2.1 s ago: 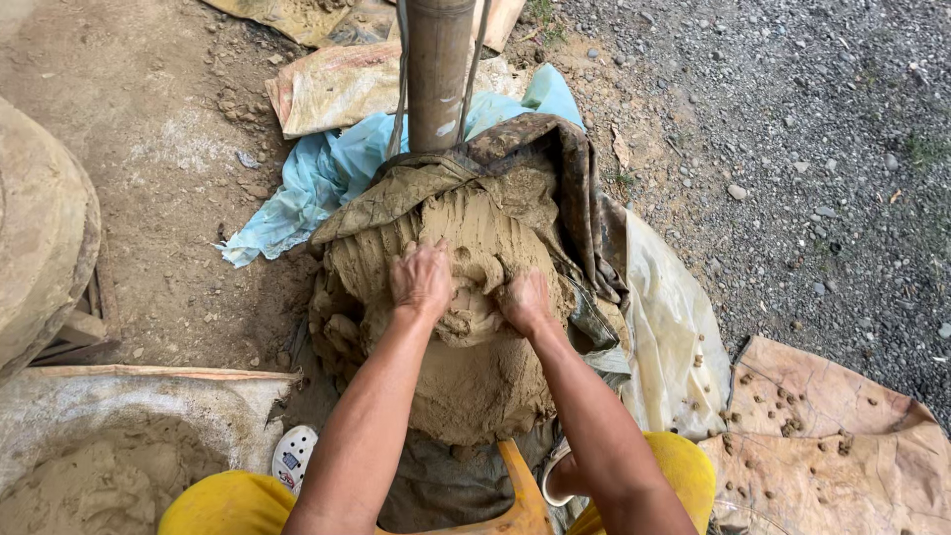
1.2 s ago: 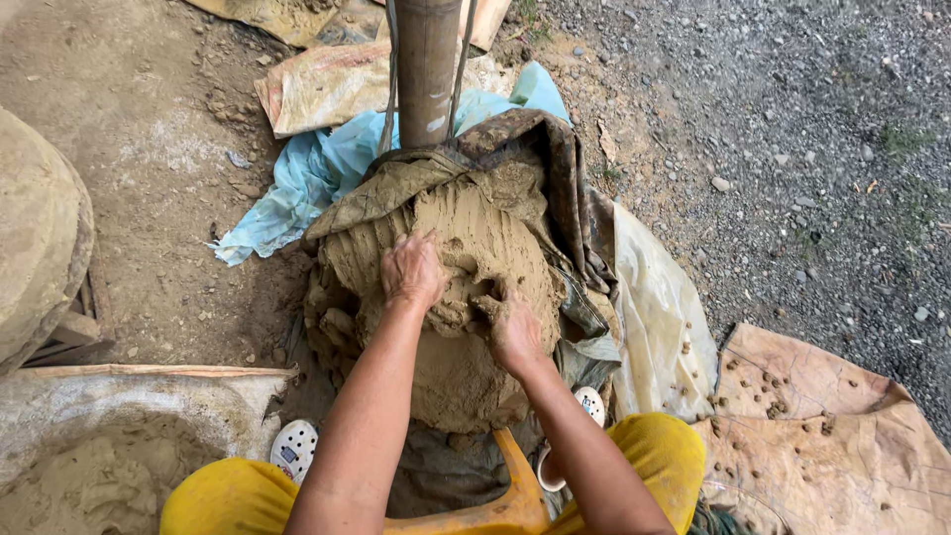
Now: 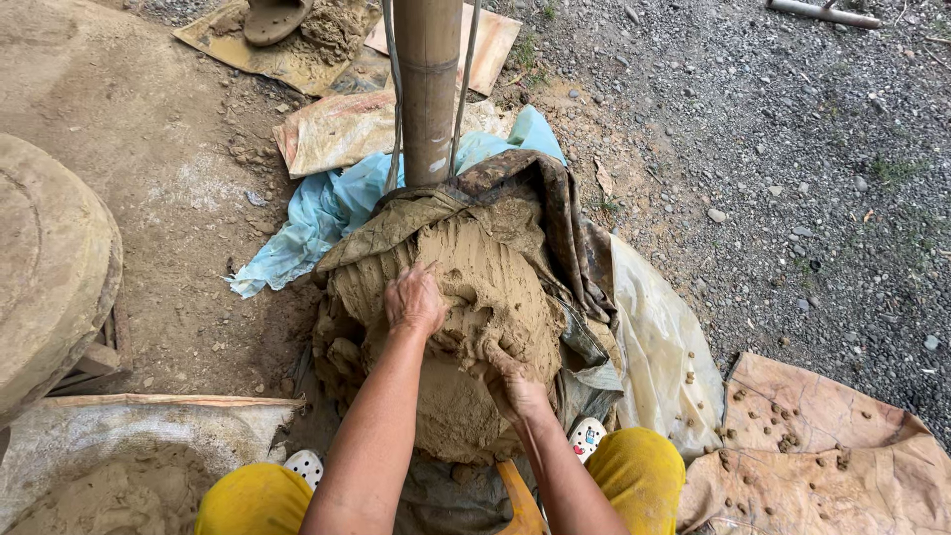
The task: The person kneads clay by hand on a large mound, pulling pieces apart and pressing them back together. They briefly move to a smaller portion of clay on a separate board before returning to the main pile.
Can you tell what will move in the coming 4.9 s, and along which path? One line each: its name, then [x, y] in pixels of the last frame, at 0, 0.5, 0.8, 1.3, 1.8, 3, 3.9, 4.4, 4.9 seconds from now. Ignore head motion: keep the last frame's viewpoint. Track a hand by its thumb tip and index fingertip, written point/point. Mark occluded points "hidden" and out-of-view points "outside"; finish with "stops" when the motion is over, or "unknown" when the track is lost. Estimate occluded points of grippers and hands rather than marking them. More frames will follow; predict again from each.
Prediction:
left hand: [427, 291]/[424, 296] [432, 287]/[423, 280] [440, 300]/[423, 284] [440, 300]/[426, 280] [442, 301]/[423, 282] [445, 301]/[422, 286] [439, 303]/[415, 287] [433, 293]/[413, 290] [434, 290]/[418, 286]
right hand: [499, 352]/[490, 341] [489, 353]/[483, 346] [501, 341]/[483, 325] [516, 347]/[511, 333] [512, 362]/[487, 328] [508, 361]/[496, 351] [485, 366]/[499, 343] [507, 346]/[509, 329] [512, 366]/[492, 345]

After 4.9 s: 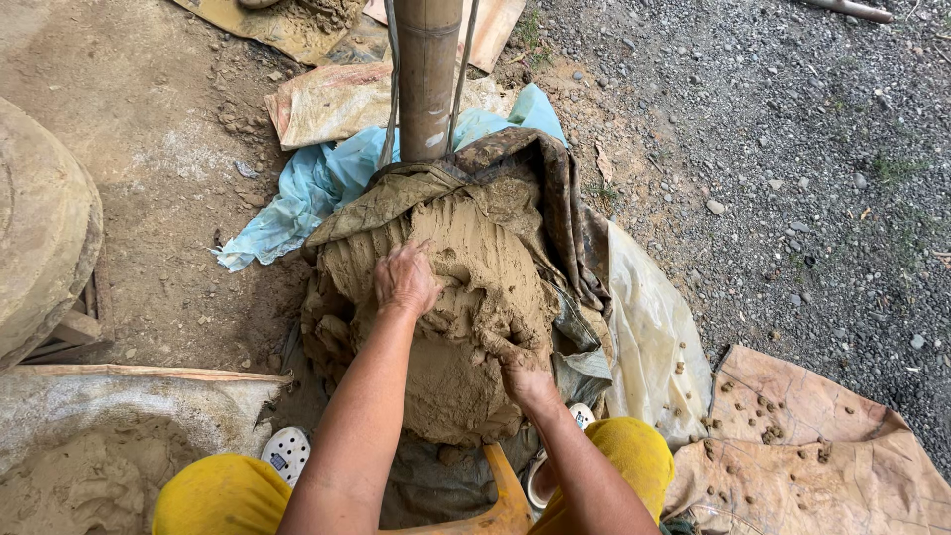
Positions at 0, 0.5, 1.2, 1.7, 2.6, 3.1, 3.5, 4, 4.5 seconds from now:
lump of wet brown clay: [467, 309] [466, 311] [462, 312] [464, 312] [462, 310] [475, 309] [439, 320] [441, 314] [460, 298]
left hand: [434, 276]/[417, 272] [438, 281]/[418, 273] [441, 287]/[420, 262] [441, 283]/[418, 274] [445, 285]/[421, 263] [440, 287]/[422, 259] [439, 339]/[433, 288] [431, 306]/[417, 283] [444, 284]/[430, 280]
right hand: [510, 357]/[491, 335] [504, 343]/[488, 339] [485, 358]/[479, 349] [507, 366]/[484, 343] [506, 359]/[492, 351] [535, 311]/[536, 305] [474, 329]/[496, 291] [486, 325]/[473, 284] [482, 294]/[491, 277]

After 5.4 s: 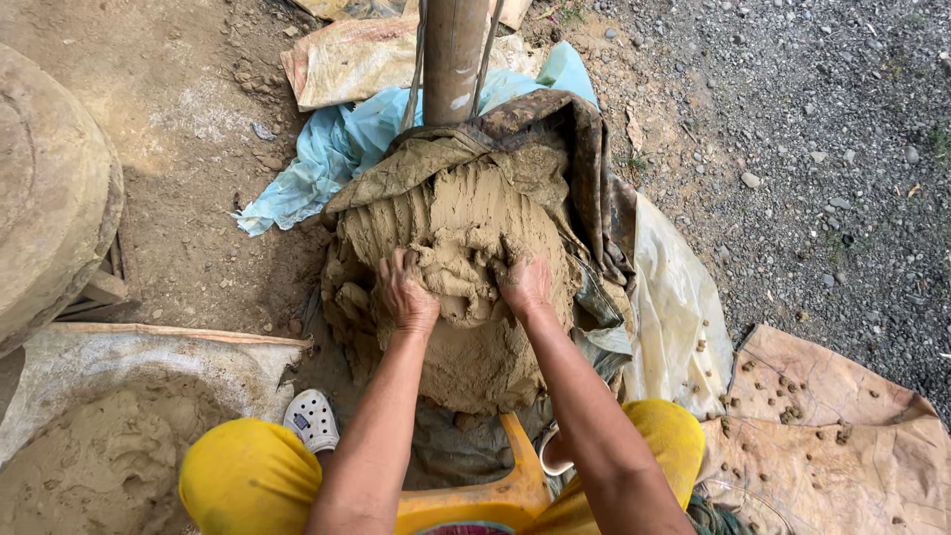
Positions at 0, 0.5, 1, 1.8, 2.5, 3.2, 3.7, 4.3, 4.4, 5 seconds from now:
lump of wet brown clay: [461, 276] [475, 290] [472, 303] [474, 262] [472, 285] [471, 289] [464, 339] [478, 289] [478, 287] [466, 340]
left hand: [415, 289]/[415, 262] [456, 278]/[503, 244] [487, 325]/[426, 250] [440, 253]/[431, 252] [433, 270]/[432, 254] [453, 281]/[430, 244] [472, 379]/[424, 288] [439, 283]/[437, 247] [436, 273]/[435, 248] [465, 374]/[432, 298]
right hand: [498, 277]/[519, 254] [518, 337]/[510, 321] [493, 345]/[507, 281] [504, 278]/[515, 264] [441, 329]/[466, 299] [478, 311]/[482, 297] [482, 364]/[506, 304] [525, 295]/[521, 277] [522, 299]/[530, 274] [477, 374]/[511, 314]

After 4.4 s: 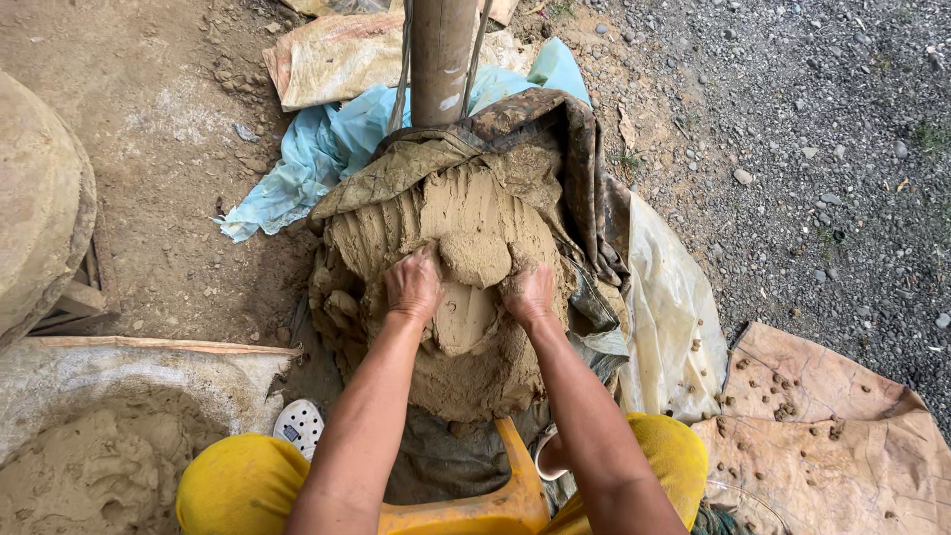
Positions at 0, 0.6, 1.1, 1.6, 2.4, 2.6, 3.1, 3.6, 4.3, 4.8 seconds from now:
lump of wet brown clay: [471, 282] [459, 341] [466, 285] [458, 371] [472, 283] [464, 306] [462, 310] [469, 285] stops
left hand: [429, 269]/[427, 243] [457, 375]/[424, 298] [419, 292]/[425, 255] [454, 406]/[418, 328] [429, 269]/[435, 246] [463, 351]/[428, 277] [428, 309]/[434, 276] [427, 271]/[428, 256] [438, 271]/[430, 257] [445, 281]/[431, 247]
right hand: [517, 294]/[524, 269] [470, 375]/[505, 315] [506, 288]/[523, 255] [485, 399]/[503, 341] [504, 300]/[509, 259] [476, 343]/[498, 278] [496, 311]/[496, 280] [510, 294]/[509, 270] [469, 355]/[487, 323] [484, 338]/[492, 303]

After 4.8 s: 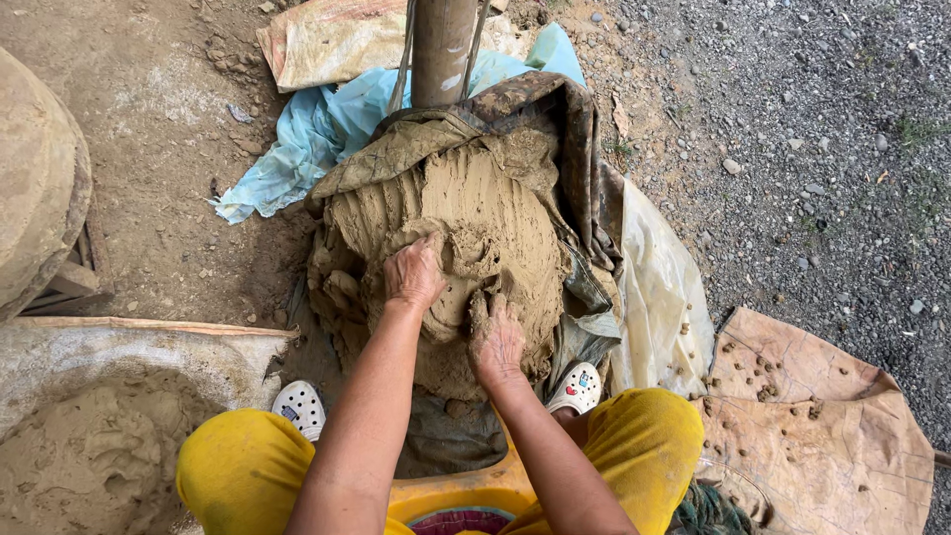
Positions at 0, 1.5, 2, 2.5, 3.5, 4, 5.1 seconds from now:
lump of wet brown clay: [464, 282] [462, 306] [464, 304] [459, 312] [455, 288] [457, 300] [452, 304]
left hand: [441, 276]/[427, 243] [450, 343]/[436, 292] [432, 293]/[433, 268] [450, 328]/[427, 293] [425, 284]/[424, 246] [421, 272]/[422, 285] [433, 281]/[419, 268]
right hand: [480, 334]/[487, 299] [498, 318]/[515, 256] [509, 315]/[497, 278] [473, 345]/[499, 295] [487, 307]/[496, 260] [479, 346]/[472, 323] [473, 355]/[457, 319]

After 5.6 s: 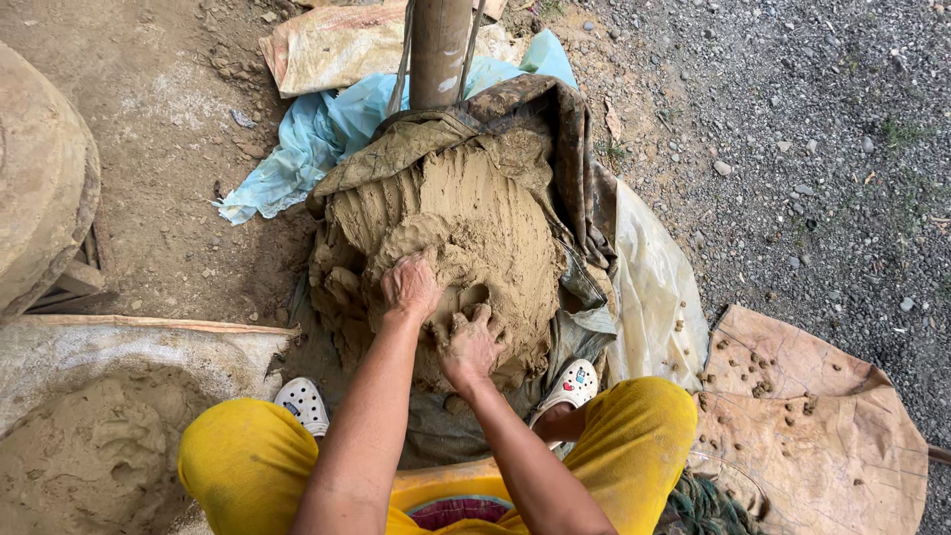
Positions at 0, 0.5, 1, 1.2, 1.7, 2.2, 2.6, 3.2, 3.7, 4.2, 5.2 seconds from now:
lump of wet brown clay: [458, 294] [446, 304] [451, 326] [455, 310] [448, 301] [445, 307] [453, 356] [466, 268] [454, 308] [458, 263] [461, 264]
left hand: [447, 279]/[424, 259] [456, 298]/[433, 265] [443, 346]/[427, 295] [422, 306]/[432, 281] [470, 338]/[413, 300] [422, 329]/[390, 304] [420, 351]/[415, 328] [449, 219]/[421, 180] [463, 338]/[424, 277] [449, 258]/[418, 225] [414, 253]/[423, 218]
right hand: [446, 325]/[459, 307] [691, 339]/[687, 334] [464, 339]/[458, 292] [486, 317]/[472, 278] [482, 286]/[486, 267] [476, 291]/[489, 268] [487, 375]/[494, 344] [498, 243]/[525, 209] [476, 338]/[480, 280] [482, 275]/[495, 249] [505, 281]/[504, 264]

